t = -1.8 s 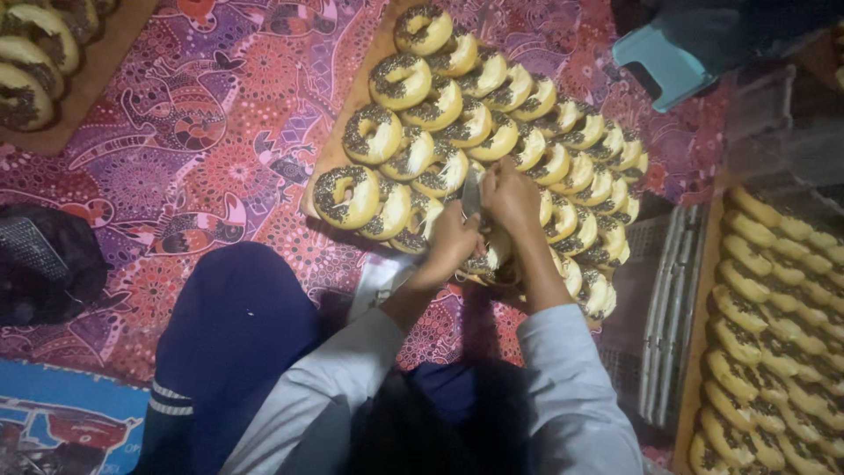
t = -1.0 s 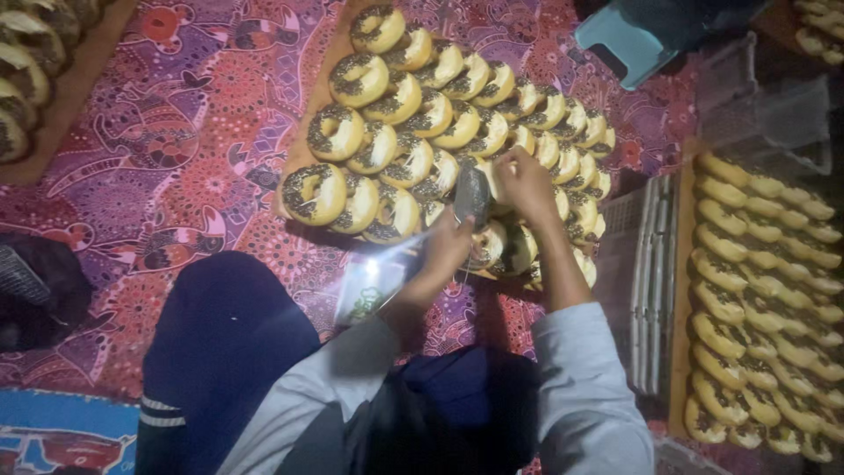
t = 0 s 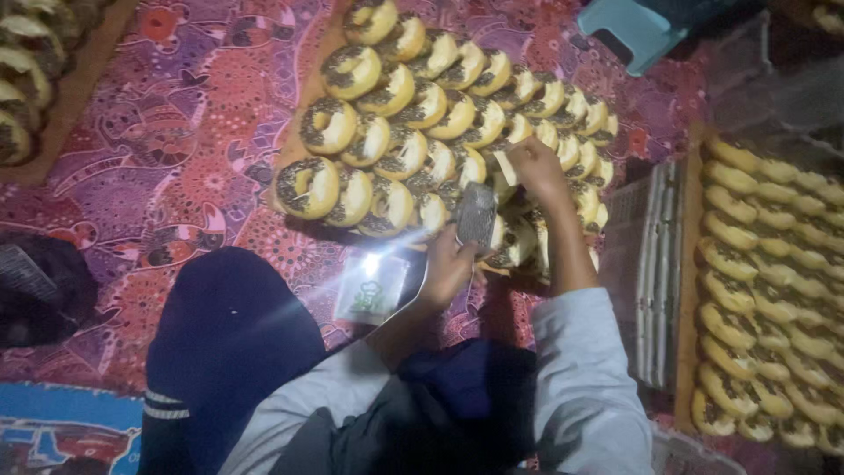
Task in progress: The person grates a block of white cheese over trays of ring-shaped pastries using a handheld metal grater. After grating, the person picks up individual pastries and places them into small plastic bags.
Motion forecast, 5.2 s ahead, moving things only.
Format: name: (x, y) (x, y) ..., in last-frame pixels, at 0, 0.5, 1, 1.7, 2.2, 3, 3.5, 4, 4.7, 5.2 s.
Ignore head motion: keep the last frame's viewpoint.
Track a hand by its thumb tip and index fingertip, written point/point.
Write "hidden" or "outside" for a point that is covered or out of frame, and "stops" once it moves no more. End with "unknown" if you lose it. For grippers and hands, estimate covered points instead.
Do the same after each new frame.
handheld metal grater: (476, 216) (495, 190) (489, 229) (523, 194) (520, 229) (533, 208) (540, 240) (565, 207) (576, 248) (585, 208)
block of white cheese: (505, 168) (509, 177) (513, 186) (539, 176) (537, 186) (561, 188) (577, 189) (588, 192) (604, 197) (604, 204)
left hand: (472, 242)/(470, 222) (501, 220)/(495, 211) (488, 255)/(483, 240) (529, 221)/(526, 220) (518, 257)/(513, 256) (539, 232)/(533, 234) (534, 271)/(528, 270) (569, 233)/(567, 233) (570, 273)/(565, 267) (588, 233)/(589, 232)
right hand: (512, 151)/(511, 155) (512, 169)/(518, 170) (520, 164)/(519, 166) (540, 175)/(548, 175) (545, 165)/(549, 169) (555, 180)/(557, 183) (587, 171)/(586, 179) (585, 187)/(588, 191) (613, 179)/(606, 185) (602, 194)/(604, 197)

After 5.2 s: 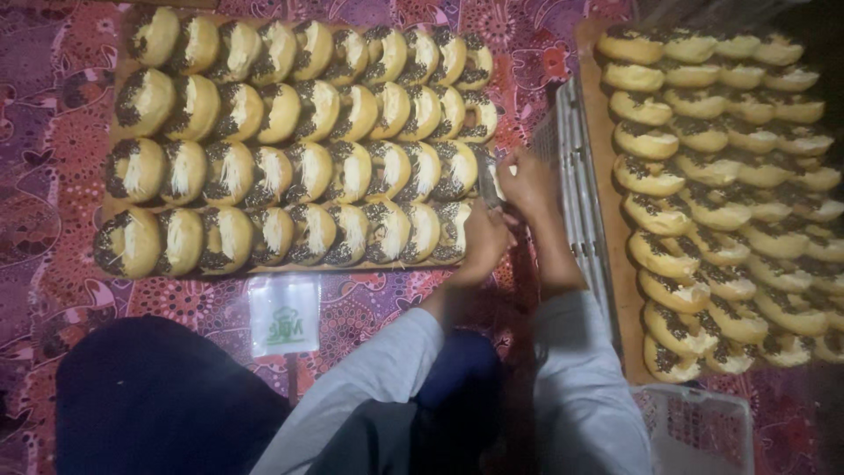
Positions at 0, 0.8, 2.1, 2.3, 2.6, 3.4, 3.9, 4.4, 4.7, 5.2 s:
handheld metal grater: (487, 181) (494, 230) (172, 135) (169, 172) (185, 133) (176, 174) (165, 108) (158, 146) (120, 196) (230, 125)
block of white cheese: (509, 170) (486, 170) (240, 120) (186, 109) (193, 93) (230, 98) (222, 89) (214, 79) (208, 72) (252, 99)
left hand: (495, 209)/(498, 206) (495, 267)/(492, 260) (191, 160)/(195, 168) (173, 207)/(186, 199) (192, 166)/(205, 164) (183, 214)/(198, 210) (182, 135)/(193, 146) (173, 178)/(182, 176) (131, 238)/(147, 230) (241, 152)/(247, 158)
right hand: (501, 159)/(509, 161) (487, 144)/(494, 149) (181, 79)/(194, 70) (169, 72)/(193, 68) (174, 73)/(200, 74) (219, 73)/(239, 75) (167, 74)/(186, 74) (182, 78)/(199, 67) (189, 51)/(208, 60) (244, 87)/(259, 93)

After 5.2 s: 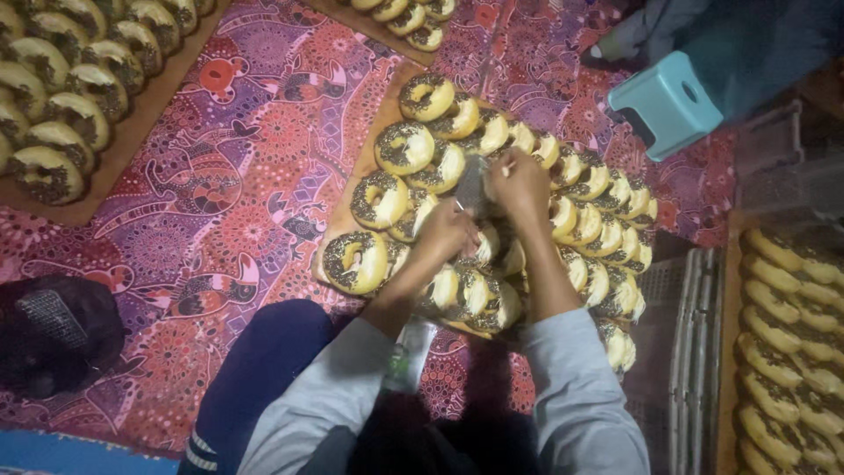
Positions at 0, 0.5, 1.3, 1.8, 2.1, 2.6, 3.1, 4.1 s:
handheld metal grater: (472, 186) (469, 204) (490, 200) (504, 234) (529, 203) (533, 227) (552, 216) (584, 227)
block of white cheese: (496, 173) hidden hidden (532, 190) (550, 193) (563, 194) (576, 195) (609, 203)
left hand: (472, 209)/(470, 215) (463, 231)/(464, 240) (490, 226)/(489, 232) (500, 261)/(501, 269) (531, 225)/(527, 236) (529, 249)/(530, 256) (553, 239)/(552, 244) (580, 250)/(579, 256)
right hand: (498, 164)/(500, 170) (484, 164)/(492, 161) (508, 177)/(516, 172) (537, 167)/(539, 181) (548, 184)/(557, 186) (540, 182)/(548, 181) (572, 191)/(575, 194) (606, 192)/(613, 199)

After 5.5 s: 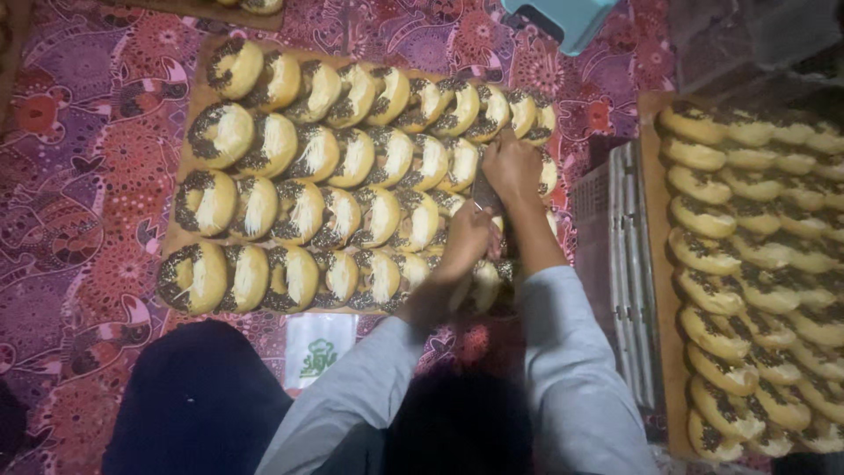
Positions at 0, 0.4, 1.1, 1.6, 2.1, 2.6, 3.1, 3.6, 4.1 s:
handheld metal grater: (485, 186) (475, 230) (510, 182) (511, 220) (530, 177) (535, 179) (471, 244) (293, 131) (281, 76)
block of white cheese: hidden (498, 159) (505, 166) (510, 170) (524, 163) (537, 156) (550, 149) (375, 93) hidden
left hand: (489, 210)/(492, 216) (475, 256)/(477, 255) (514, 210)/(517, 212) (502, 247)/(502, 250) (531, 199)/(528, 209) (538, 211)/(536, 213) (458, 274)/(461, 268) (291, 162)/(301, 168) (291, 99)/(296, 106)
right hand: (496, 144)/(501, 143) (501, 139)/(512, 147) (528, 153)/(529, 153) (526, 141)/(527, 142) (555, 147)/(556, 154) (545, 151)/(549, 153) (562, 128)/(548, 140) (373, 72)/(380, 78) (294, 39)/(308, 41)

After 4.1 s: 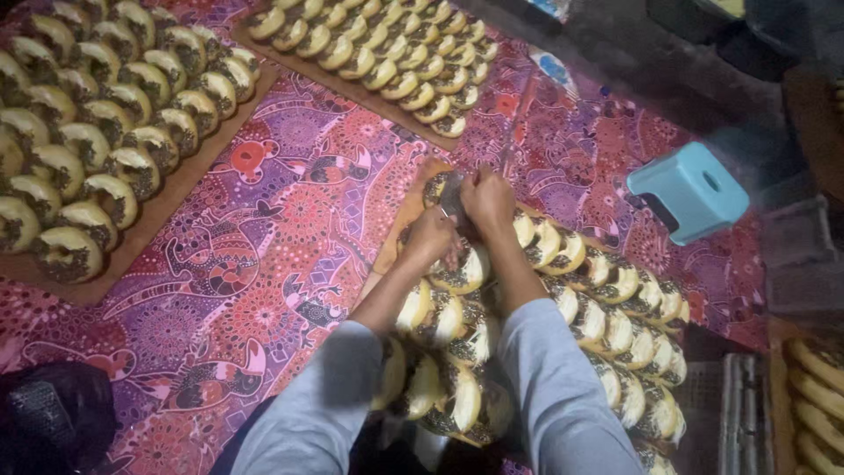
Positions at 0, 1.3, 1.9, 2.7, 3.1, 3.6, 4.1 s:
handheld metal grater: (452, 199) (462, 217) (489, 222) (487, 269) (514, 224) (518, 236) (516, 263)
left hand: (454, 218)/(454, 224) (462, 241)/(463, 247) (481, 249)/(484, 255) (481, 292)/(484, 297) (517, 249)/(514, 256) (515, 254)/(511, 263) (510, 284)/(508, 295)
right hand: (469, 174)/(477, 178) (477, 189)/(485, 187) (508, 188)/(514, 192) (523, 207)/(527, 215) (533, 201)/(538, 205) (527, 203)/(532, 204) (548, 205)/(552, 210)

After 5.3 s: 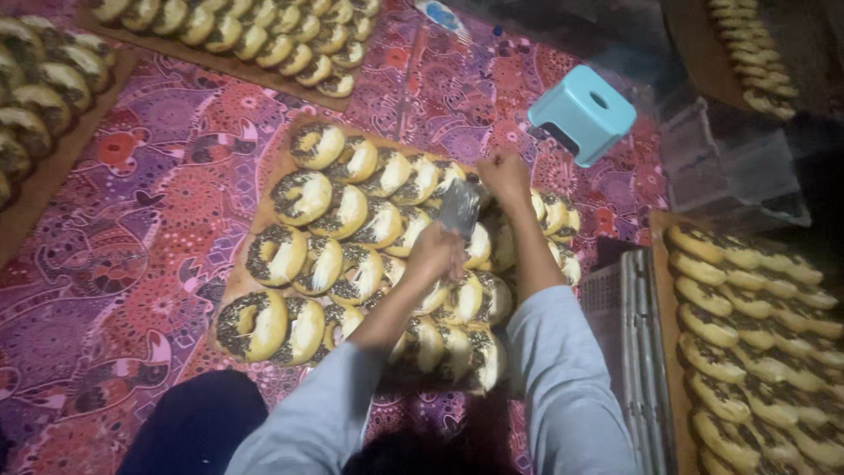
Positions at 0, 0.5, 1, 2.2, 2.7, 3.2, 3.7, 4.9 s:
handheld metal grater: (459, 210) (480, 196) (478, 223) (477, 276) (5, 413) outside outside (462, 231)
block of white cheese: hidden hidden hidden (542, 190) (348, 292) (80, 440) hidden (532, 285)
black plastic bag: outside outside outside outside outside (8, 470) (30, 462) hidden
left hand: (453, 234)/(457, 236) (481, 214)/(477, 222) (476, 245)/(478, 252) (470, 307)/(468, 314) (76, 437)/(88, 441) outside outside (456, 276)/(459, 273)
right hand: (484, 161)/(491, 167) (488, 167)/(495, 167) (500, 165)/(508, 168) (553, 170)/(543, 178) (339, 262)/(329, 278) (64, 428)/(69, 439) outside (529, 288)/(524, 279)

